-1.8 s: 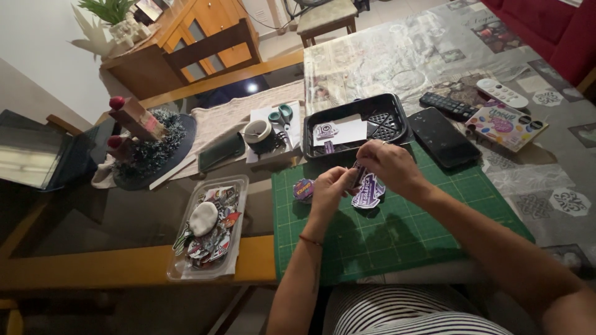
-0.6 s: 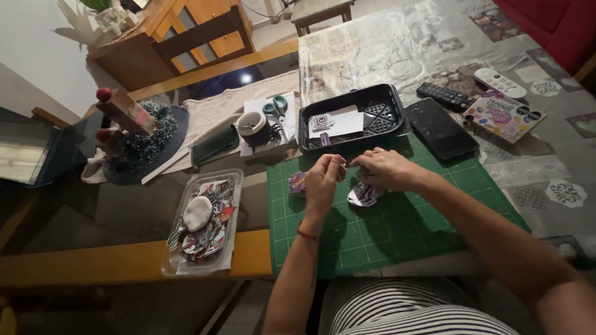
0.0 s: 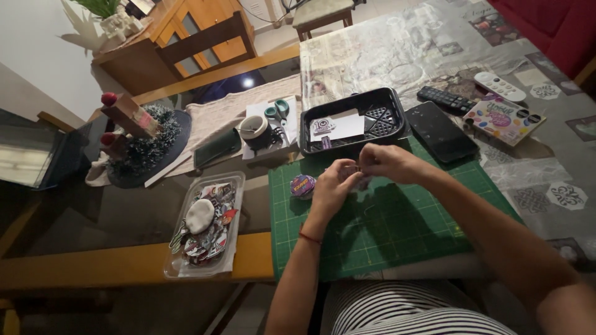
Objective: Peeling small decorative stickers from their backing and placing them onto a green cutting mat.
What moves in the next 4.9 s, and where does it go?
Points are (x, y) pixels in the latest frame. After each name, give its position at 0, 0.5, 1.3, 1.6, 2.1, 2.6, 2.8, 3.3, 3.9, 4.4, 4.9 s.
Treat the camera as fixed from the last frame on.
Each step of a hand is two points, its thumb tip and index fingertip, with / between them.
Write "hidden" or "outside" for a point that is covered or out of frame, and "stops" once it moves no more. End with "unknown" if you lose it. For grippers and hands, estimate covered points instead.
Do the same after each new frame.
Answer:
left hand: (361, 174)/(355, 162) (353, 180)/(355, 165) (349, 180)/(354, 158) (353, 174)/(356, 166) (349, 170)/(354, 167) (349, 186)/(349, 169) (349, 187)/(347, 172) (349, 187)/(348, 174) (350, 184)/(351, 174) (355, 181)/(354, 172) (354, 182)/(351, 175)
right hand: (363, 177)/(361, 165) (363, 174)/(362, 170) (368, 174)/(365, 170) (369, 176)/(366, 171) (368, 173)/(365, 169) (384, 178)/(381, 166) (381, 178)/(377, 171) (378, 178)/(370, 172) (370, 184)/(363, 176) (371, 175)/(373, 172) (368, 189)/(377, 174)

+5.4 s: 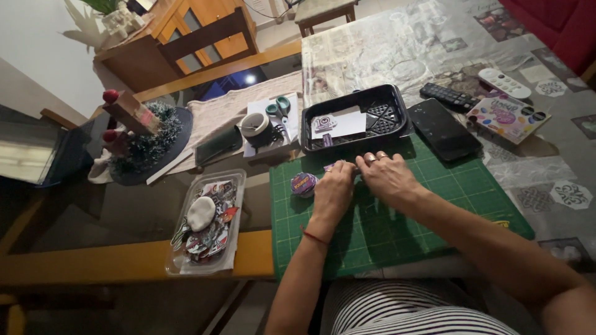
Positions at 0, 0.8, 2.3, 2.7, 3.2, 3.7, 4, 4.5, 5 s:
stack of purple and white lettered stickers: (357, 169) (351, 164) (356, 167) (364, 155) (370, 156) (374, 158) stops
left hand: (352, 176)/(353, 171) (346, 163)/(358, 151) (351, 175)/(353, 169) (318, 155)/(321, 148) (302, 157)/(305, 148) (303, 156)/(306, 149) (298, 157)/(299, 149) (301, 156)/(300, 147) (336, 165)/(323, 150)
right hand: (367, 178)/(361, 160) (358, 165)/(361, 173) (366, 167)/(367, 164) (371, 158)/(373, 161) (376, 154)/(382, 151) (373, 135)/(370, 127) (378, 134)/(372, 134) (329, 119)/(336, 114) (315, 127)/(325, 117)

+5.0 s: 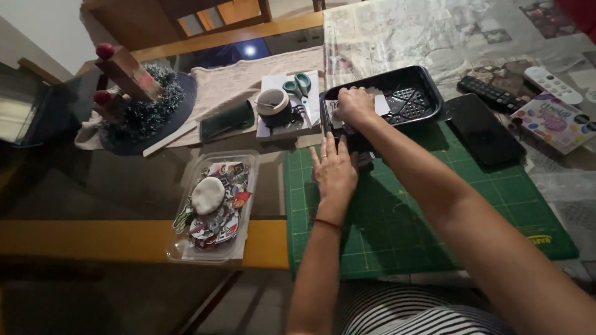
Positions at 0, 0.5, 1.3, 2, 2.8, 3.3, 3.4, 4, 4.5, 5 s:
stack of number 10 stickers: (335, 112) (336, 103) (358, 131) (387, 166) (386, 177) (374, 159) stops
single number 10 sticker: hidden hidden hidden hidden hidden hidden hidden hidden (394, 153) (404, 143)
left hand: (356, 154)/(343, 137) (352, 159)/(343, 139) (356, 145)/(358, 137) (399, 160)/(409, 167) (396, 168)/(403, 168) (388, 154)/(391, 161) (391, 155)/(391, 159) (397, 162)/(395, 164) (393, 155)/(396, 165) (378, 154)/(391, 153)
right hand: (333, 110)/(344, 101) (334, 110)/(337, 101) (377, 174)/(373, 160) (393, 176)/(384, 157) (379, 184)/(370, 151) (384, 168)/(381, 144) (386, 170)/(382, 144) (390, 156)/(391, 156) (394, 154)/(391, 148) (410, 135)/(406, 134)

